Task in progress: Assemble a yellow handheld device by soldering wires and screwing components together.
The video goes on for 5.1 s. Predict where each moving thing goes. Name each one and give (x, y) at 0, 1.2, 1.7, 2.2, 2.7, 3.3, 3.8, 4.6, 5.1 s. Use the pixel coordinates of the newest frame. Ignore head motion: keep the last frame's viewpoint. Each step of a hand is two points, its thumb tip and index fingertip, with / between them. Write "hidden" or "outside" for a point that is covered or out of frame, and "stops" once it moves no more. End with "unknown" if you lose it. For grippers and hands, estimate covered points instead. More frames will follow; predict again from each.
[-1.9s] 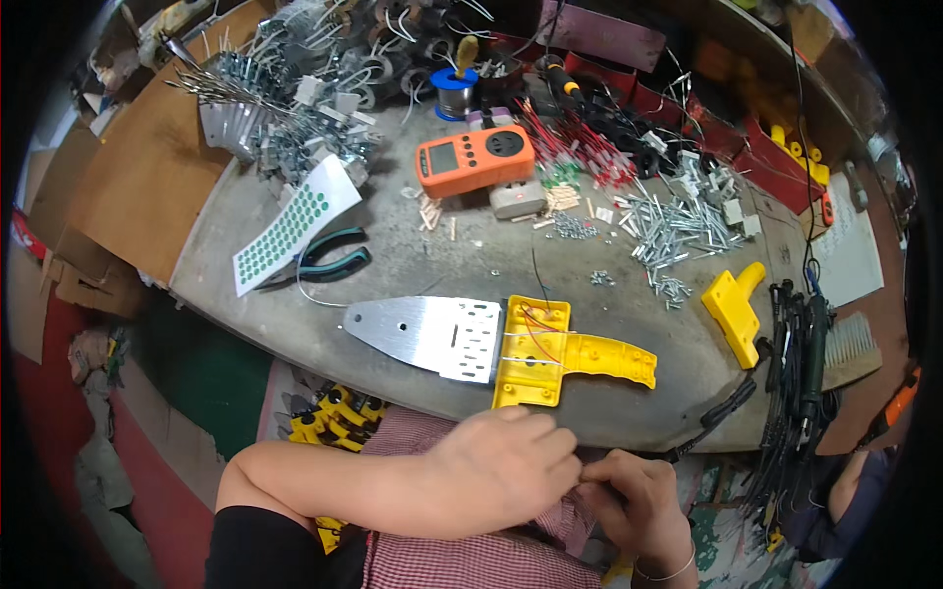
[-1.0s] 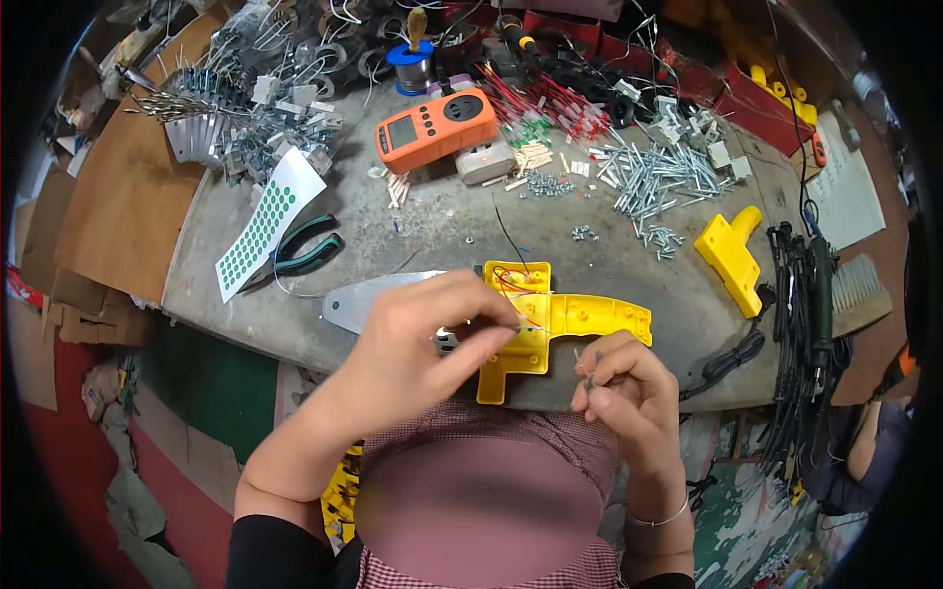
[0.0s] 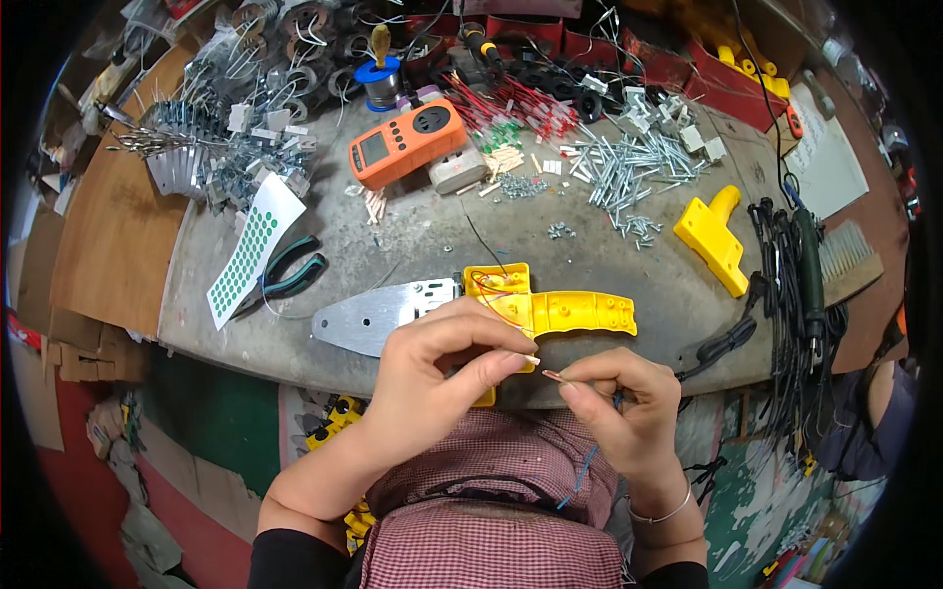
black power cord: (704, 355) (702, 358) (690, 355) (689, 351) (680, 352) (668, 345) (662, 337) (652, 339) (650, 350)
cream insulating sleeve: (530, 359) (569, 426) (554, 412) (551, 398) hidden hidden hidden hidden (542, 356)
left hand: (520, 367)/(525, 344) (542, 433)/(545, 415) (525, 415)/(529, 383) (525, 408)/(524, 392) (507, 334)/(508, 317) (517, 336)/(516, 316) (514, 344)/(516, 328) (513, 351)/(515, 335) (510, 347)/(515, 336)
right hand: (561, 389)/(566, 377) (583, 434)/(594, 414) (551, 422)/(556, 409) (565, 404)/(576, 403) (555, 334)/(553, 322) (547, 332)/(554, 333) (551, 339)/(553, 333) (547, 351)/(548, 339) (527, 436)/(521, 404)

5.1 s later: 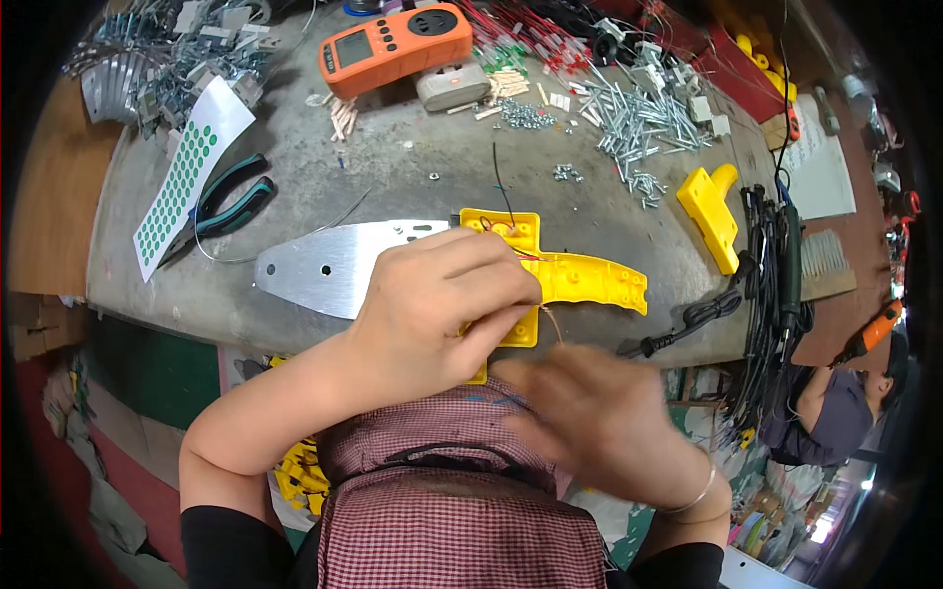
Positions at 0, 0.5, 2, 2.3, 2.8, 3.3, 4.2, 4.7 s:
black power cord: (681, 330) (643, 341) (731, 301) (733, 310) (729, 303) (728, 302) (728, 313) (682, 326)
cream insulating sleeve: (554, 322) (550, 329) hidden hidden hidden hidden hidden (545, 342)
left hand: (511, 307)/(524, 296) (455, 318)/(469, 310) (571, 266)/(581, 250) (575, 275)/(583, 260) (581, 277)/(584, 263) (583, 277)/(587, 266) (599, 277)/(598, 264) (377, 203)/(362, 191)
right hand: (525, 413)/(522, 378) (647, 303)/(651, 302) (618, 390)/(635, 368) (605, 277)/(618, 271) (615, 262)/(604, 294) (608, 311)/(601, 298) (628, 277)/(635, 296) (665, 155)/(665, 191)

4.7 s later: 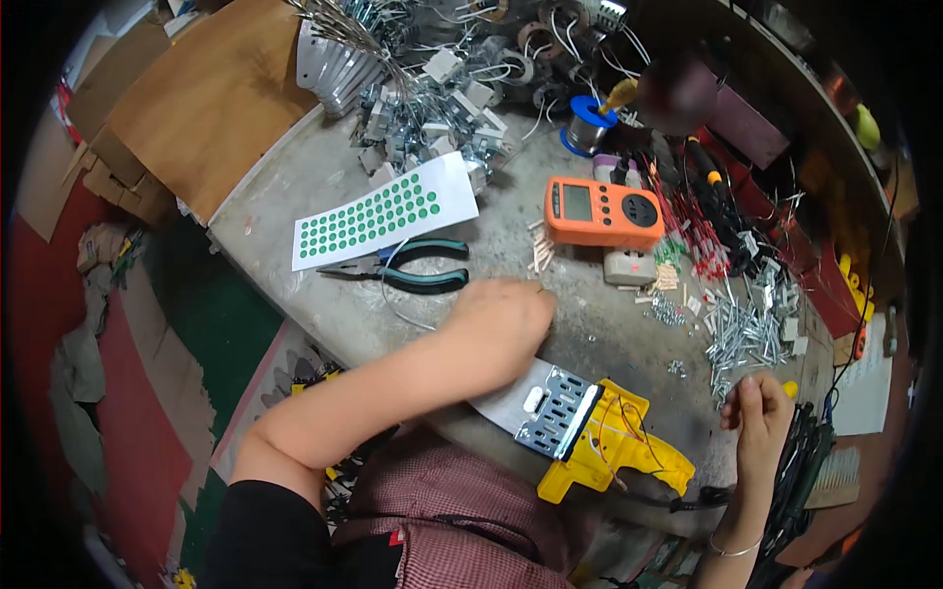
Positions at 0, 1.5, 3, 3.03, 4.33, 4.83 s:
black and orange soldering iron: (712, 178) (790, 483) (789, 450) (786, 449) (782, 437) (777, 469)
strand of solder wire: (392, 308) (665, 492) (656, 461) (653, 460) (637, 447) (603, 462)
left hand: (538, 330)/(532, 316) (636, 449)/(658, 440) (610, 420)/(650, 409) (615, 421)/(652, 408) (622, 428)/(655, 408) (569, 446)/(607, 433)
right hand: (748, 375)/(736, 401) (853, 447)/(842, 434) (846, 418)/(831, 409) (844, 417)/(830, 408) (837, 409)/(822, 407) (844, 439)/(826, 430)

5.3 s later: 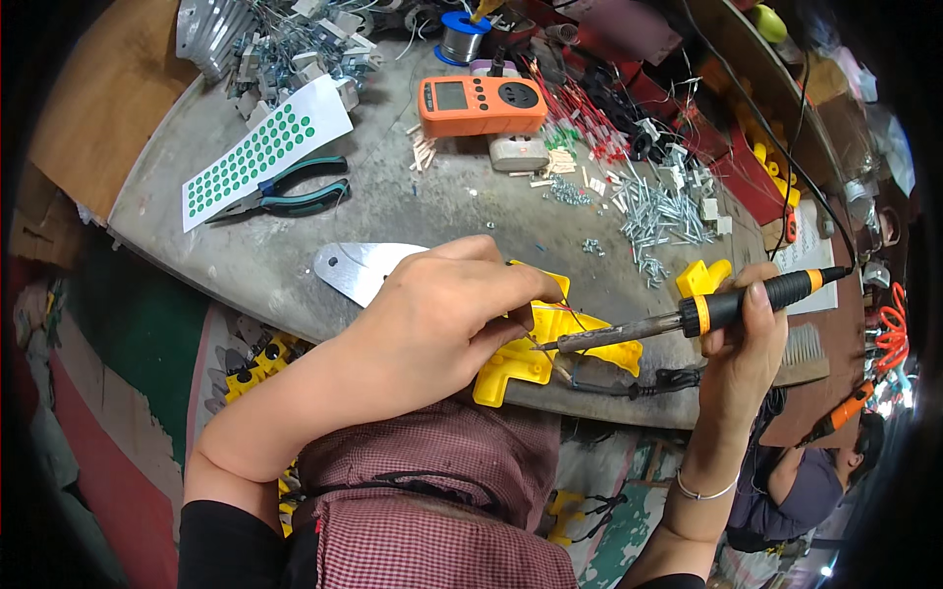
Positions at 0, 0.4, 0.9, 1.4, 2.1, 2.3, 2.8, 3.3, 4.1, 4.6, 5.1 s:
black and orange soldering iron: (698, 314) (701, 310) (702, 314) (737, 192) (591, 55) stops
black power cord: (665, 381) (665, 381) (665, 381) (665, 381) (672, 376) (674, 375) (684, 379) (686, 381) (682, 356) (704, 347) (704, 347)
strand of solder wire: (528, 339) (532, 332) (379, 238) (290, 195) stops
cream insulating sleeve: (561, 373) (561, 373) (561, 373) (561, 373) (561, 373) (561, 367) (557, 332) (555, 328) (535, 344) stops
short white sleeve: hidden hidden hidden hidden hidden hidden hidden hidden hidden (615, 204) (589, 286)
left hand: (520, 330)/(551, 294) (513, 323)/(547, 287) (406, 243)/(422, 222) (485, 348)/(505, 319) (515, 338)/(531, 320) (521, 336)/(534, 321) (518, 323)/(528, 310) (522, 324)/(530, 311) (529, 328)/(541, 297) (526, 293)/(531, 283) (538, 298)/(537, 292)
right hand: (757, 277)/(736, 279) (759, 277)/(739, 279) (760, 281)/(739, 281) (761, 184)/(748, 174) (627, 352)/(622, 333) (558, 387)/(576, 373) (565, 342)/(568, 338) (564, 333)/(559, 338) (568, 369)/(573, 359) (621, 210)/(625, 206) (591, 291)/(590, 276)

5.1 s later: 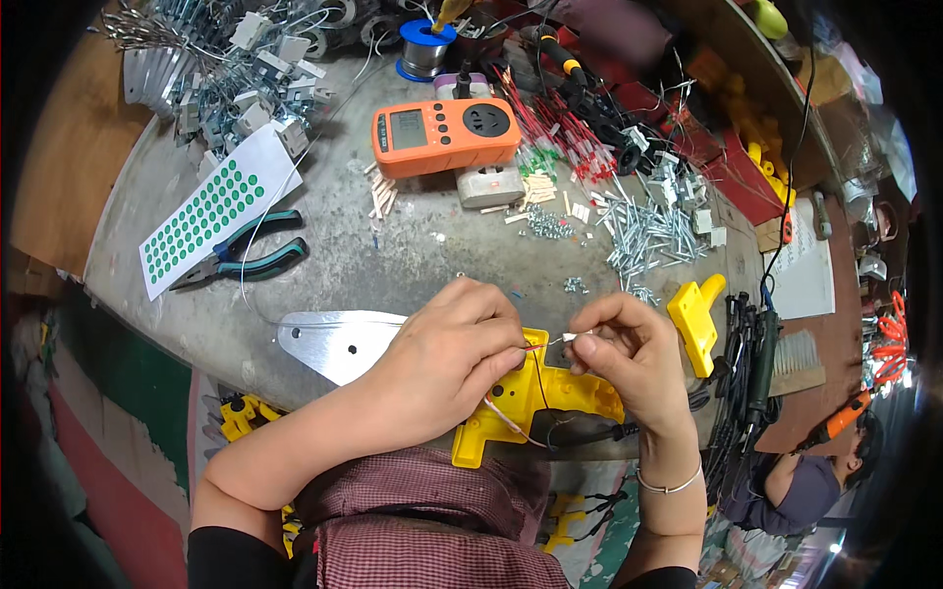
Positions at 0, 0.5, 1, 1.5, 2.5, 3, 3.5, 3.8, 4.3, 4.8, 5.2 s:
black power cord: (693, 401) (693, 401) (693, 401) (693, 401) (693, 401) (693, 401) (693, 401) (693, 401) (697, 403) (597, 420) (646, 409)
short white sleeve: (570, 337) (560, 345) (542, 348) (537, 344) (522, 358) (510, 364) (506, 363) hidden hidden hidden hidden
short white sleeve: hidden hidden hidden hidden hidden (590, 212) (617, 220) (576, 417) (612, 376) (622, 376) (615, 380)
left hand: (514, 359)/(513, 350) (515, 357)/(509, 348) (510, 359)/(509, 348) (515, 354)/(511, 344) (515, 374)/(508, 356) (509, 377)/(503, 363) (497, 377)/(508, 347) (513, 435)/(533, 403) (556, 395)/(562, 373) (543, 391)/(554, 375) unknown
right hand: (572, 343)/(572, 326) (571, 341)/(566, 329) (553, 348)/(557, 334) (548, 344)/(550, 332) (544, 366)/(551, 348) (595, 224)/(599, 213) (614, 242)/(621, 231) (566, 419)/(575, 410) (600, 374)/(611, 370) (618, 382)/(619, 364) (614, 384)/(616, 368)

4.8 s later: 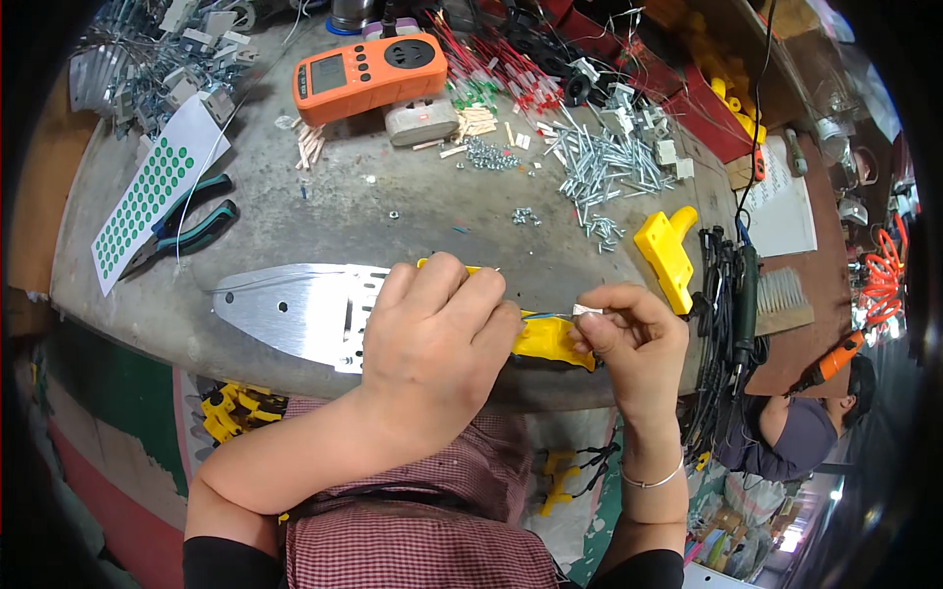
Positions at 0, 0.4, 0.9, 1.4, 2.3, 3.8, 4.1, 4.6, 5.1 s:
yellow device housing with metal plate: (410, 320) (412, 319) (414, 318) (405, 320) (405, 327) (453, 352) (407, 335) (403, 322) (402, 324)
black power cord: (567, 365) (622, 350) (679, 332) (664, 340) (635, 320) stops
short white sleeve: (586, 311) (578, 316) (548, 316) (543, 306) (533, 285) stops
right hand: (584, 320)/(584, 299) (579, 322)/(580, 304) (549, 321)/(554, 308) (559, 381)/(576, 340) (637, 166)/(641, 156) (644, 409)/(643, 377) (556, 448)/(549, 389) (573, 418)/(556, 386) (573, 395)/(550, 366)

